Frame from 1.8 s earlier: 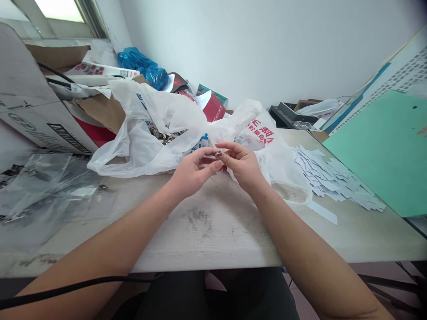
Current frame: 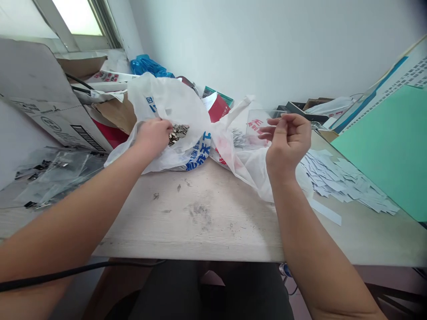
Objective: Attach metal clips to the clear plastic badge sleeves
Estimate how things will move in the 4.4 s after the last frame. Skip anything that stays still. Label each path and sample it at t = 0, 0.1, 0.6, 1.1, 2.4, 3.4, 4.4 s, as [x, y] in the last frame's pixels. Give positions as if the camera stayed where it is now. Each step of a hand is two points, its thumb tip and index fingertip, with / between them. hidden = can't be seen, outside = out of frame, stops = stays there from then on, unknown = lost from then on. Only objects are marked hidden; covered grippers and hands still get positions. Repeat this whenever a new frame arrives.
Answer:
clear plastic badge sleeve: [262, 127] [258, 128] [212, 148] [205, 162] [209, 174] [206, 166] [210, 168]
metal badge clip: hidden hidden [200, 153] [205, 154] [212, 155] stops
left hand: [168, 133]/[171, 135] [166, 122]/[169, 124] [209, 145]/[199, 143] [213, 160]/[209, 155] [215, 160]/[214, 152] [209, 154]/[208, 146] [210, 152]/[208, 147]
right hand: [284, 118]/[279, 115] [279, 119]/[275, 115] [224, 145]/[224, 139] [208, 165]/[205, 164] [214, 155]/[210, 149] [217, 154]/[221, 158] [212, 157]/[218, 163]

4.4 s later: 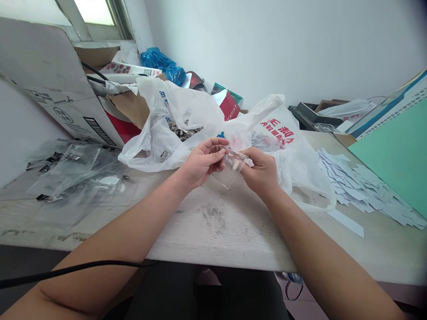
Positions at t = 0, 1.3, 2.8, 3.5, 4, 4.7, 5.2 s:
clear plastic badge sleeve: [228, 169] [222, 162] [228, 162] [231, 156] [229, 158] stops
left hand: [230, 152]/[226, 146] [239, 151]/[232, 158] [235, 152]/[230, 144] [236, 153]/[236, 148] [235, 155]/[236, 149] [224, 162]/[237, 158] [234, 159]/[230, 155]
right hand: [230, 157]/[235, 164] [229, 157]/[236, 160] [232, 151]/[241, 151] [230, 154]/[241, 152] [233, 151]/[242, 152] [227, 157]/[243, 153] [240, 146]/[237, 143]

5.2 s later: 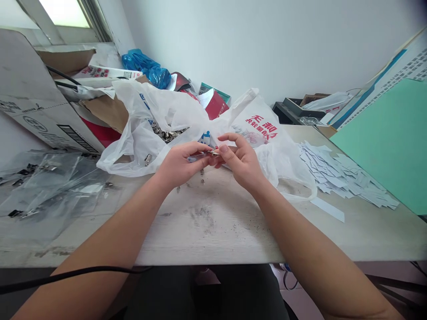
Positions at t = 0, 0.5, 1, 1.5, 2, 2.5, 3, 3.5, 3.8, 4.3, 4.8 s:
clear plastic badge sleeve: [209, 157] [141, 167] [64, 178] hidden hidden hidden hidden hidden hidden hidden hidden
metal badge clip: [202, 172] [202, 172] [202, 172] [202, 172] [203, 176] [221, 161] [223, 162] [221, 161] [216, 158] [210, 155] [217, 152]
clear plastic badge sleeve: hidden hidden [266, 131] [204, 153] [198, 145] [208, 150] [209, 156] [209, 157] [206, 155] [204, 154] [211, 157]
right hand: [219, 145]/[219, 142] [245, 145]/[247, 139] [280, 122]/[272, 125] [212, 160]/[209, 160] [205, 176]/[199, 179] [211, 151]/[212, 163] [211, 151]/[213, 164] [210, 151]/[213, 164] [208, 151]/[211, 166] [206, 159]/[210, 166] [211, 155]/[214, 161]

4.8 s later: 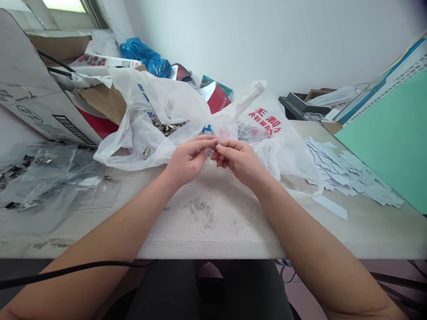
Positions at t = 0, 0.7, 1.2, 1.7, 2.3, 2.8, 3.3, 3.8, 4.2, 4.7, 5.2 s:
metal badge clip: [218, 146] [219, 149] [123, 150] [13, 151] hidden hidden hidden hidden hidden hidden hidden
clear plastic badge sleeve: [212, 151] [211, 152] [184, 157] [37, 171] hidden hidden hidden hidden hidden hidden hidden
clear plastic badge sleeve: hidden hidden hidden hidden [270, 115] [253, 123] [238, 130] [205, 155] [211, 160] [216, 153] [219, 169]
metal badge clip: hidden hidden hidden hidden hidden hidden [182, 123] [204, 143] [214, 147] [223, 143] [222, 148]
left hand: [212, 148]/[221, 145] [215, 154]/[218, 147] [184, 154]/[182, 154] [26, 133]/[6, 143] [167, 132]/[171, 133] [178, 131]/[177, 132] [181, 115]/[173, 111] [208, 139]/[199, 139] [216, 144]/[210, 145] [222, 145]/[213, 143] [223, 146]/[215, 151]
right hand: [212, 148]/[214, 155] [216, 141]/[217, 161] [229, 133]/[227, 156] [247, 144]/[245, 139] [302, 107]/[294, 104] [273, 115]/[267, 114] [262, 118]/[259, 117] [213, 154]/[208, 150] [212, 152]/[208, 143] [216, 147]/[218, 144] [224, 153]/[211, 148]

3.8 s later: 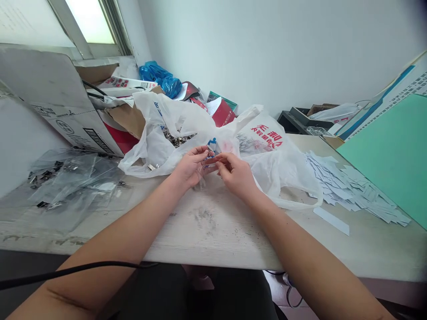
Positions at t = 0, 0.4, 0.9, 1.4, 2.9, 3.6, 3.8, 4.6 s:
clear plastic badge sleeve: [210, 165] [216, 170] [221, 164] [223, 179] [227, 204] [220, 189] [220, 189] [215, 163]
metal badge clip: [210, 155] [219, 158] [227, 155] [226, 160] [221, 159] [235, 147] [234, 147] [223, 157]
left hand: [213, 151]/[206, 151] [221, 156]/[216, 156] [226, 157]/[218, 155] [227, 158]/[219, 162] [220, 161]/[218, 157] [216, 195]/[209, 186] [212, 195]/[206, 187] [217, 161]/[217, 161]
right hand: [218, 165]/[214, 161] [217, 163]/[213, 155] [221, 159]/[222, 156] [228, 164]/[216, 159] [223, 164]/[222, 168] [234, 147]/[236, 154] [233, 147]/[235, 154] [221, 164]/[229, 168]

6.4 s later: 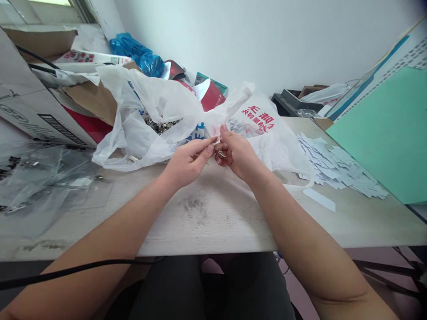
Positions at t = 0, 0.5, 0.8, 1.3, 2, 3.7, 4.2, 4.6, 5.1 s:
clear plastic badge sleeve: [213, 151] [211, 153] [213, 152] [212, 152] [211, 151] [33, 161] hidden hidden hidden
metal badge clip: [221, 153] [218, 148] [220, 148] [219, 148] [219, 148] [13, 139] hidden hidden hidden
left hand: [216, 146]/[220, 141] [213, 147]/[217, 140] [213, 149]/[221, 143] [213, 147]/[220, 144] [211, 148]/[220, 143] [29, 139]/[28, 158] [171, 129]/[177, 129] [176, 125]/[165, 129] [155, 105]/[153, 115]
right hand: [215, 122]/[221, 142] [213, 137]/[227, 139] [212, 135]/[227, 138] [212, 136]/[224, 138] [211, 138]/[223, 139] [244, 137]/[246, 135] [242, 135]/[236, 136] [269, 114]/[259, 115] [284, 101]/[274, 110]

